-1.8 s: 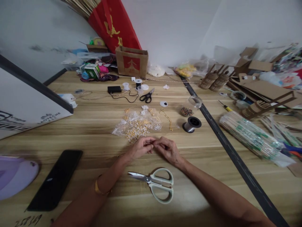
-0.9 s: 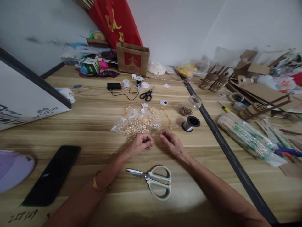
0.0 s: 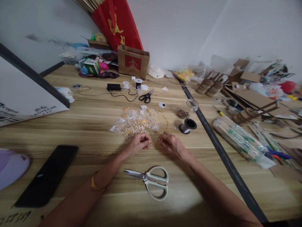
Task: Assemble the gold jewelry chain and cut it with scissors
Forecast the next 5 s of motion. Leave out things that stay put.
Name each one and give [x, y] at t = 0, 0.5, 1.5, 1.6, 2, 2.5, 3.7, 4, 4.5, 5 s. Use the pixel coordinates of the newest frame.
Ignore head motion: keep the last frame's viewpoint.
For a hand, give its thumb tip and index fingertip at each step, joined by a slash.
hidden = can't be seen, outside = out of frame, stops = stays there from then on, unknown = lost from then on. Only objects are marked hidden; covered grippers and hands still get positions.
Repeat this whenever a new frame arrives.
left hand: [153, 142]/[150, 143] [155, 145]/[151, 145] [153, 143]/[152, 145] [153, 143]/[151, 145] [152, 141]/[151, 143] [152, 141]/[150, 142] [155, 147]/[151, 148] [156, 148]/[152, 148] [156, 148]/[152, 147] [155, 145]/[150, 145]
right hand: [160, 142]/[159, 144] [157, 141]/[157, 143] [162, 138]/[157, 131] [161, 140]/[155, 135] [149, 147]/[151, 143] [154, 147]/[155, 151] [154, 145]/[152, 145] [155, 144]/[154, 147] stops

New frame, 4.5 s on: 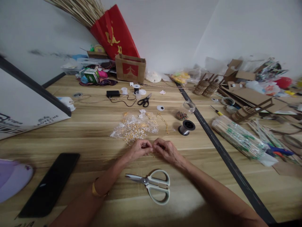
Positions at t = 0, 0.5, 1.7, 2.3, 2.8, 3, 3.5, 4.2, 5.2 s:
right hand: [155, 147]/[155, 149] [154, 146]/[155, 149] [154, 149]/[155, 152] [155, 146]/[155, 149] [156, 150]/[156, 150] [155, 149]/[155, 149] [154, 147]/[155, 148] [159, 143]/[157, 140] [154, 148]/[152, 149]

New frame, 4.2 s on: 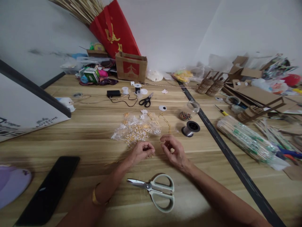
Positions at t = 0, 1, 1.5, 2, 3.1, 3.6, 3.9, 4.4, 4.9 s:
right hand: [162, 146]/[160, 143] [158, 151]/[155, 153] [158, 150]/[157, 150] [157, 152]/[156, 154] [158, 150]/[157, 152] [157, 153]/[157, 152] [157, 151]/[157, 153] [157, 147]/[158, 150] [156, 150]/[158, 152]

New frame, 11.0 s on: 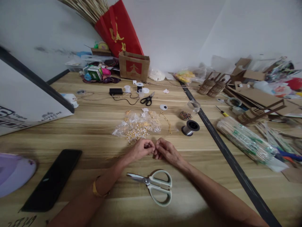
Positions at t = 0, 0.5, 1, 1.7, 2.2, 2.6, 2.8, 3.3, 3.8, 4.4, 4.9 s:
left hand: [156, 151]/[154, 151] [156, 154]/[154, 153] [153, 151]/[154, 153] [158, 149]/[154, 152] [158, 149]/[153, 152] [159, 151]/[154, 152] [160, 151]/[154, 152] [159, 154]/[154, 152] [158, 157]/[153, 153] [153, 153]/[153, 153] [153, 152]/[153, 155]

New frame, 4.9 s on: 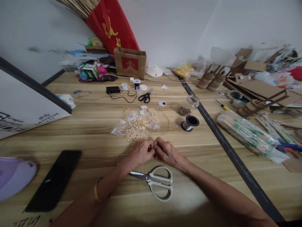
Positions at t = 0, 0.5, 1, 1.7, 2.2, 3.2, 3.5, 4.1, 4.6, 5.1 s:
left hand: [152, 149]/[152, 153] [156, 146]/[152, 150] [154, 145]/[152, 149] [154, 145]/[152, 149] [155, 145]/[151, 149] [155, 146]/[153, 147] stops

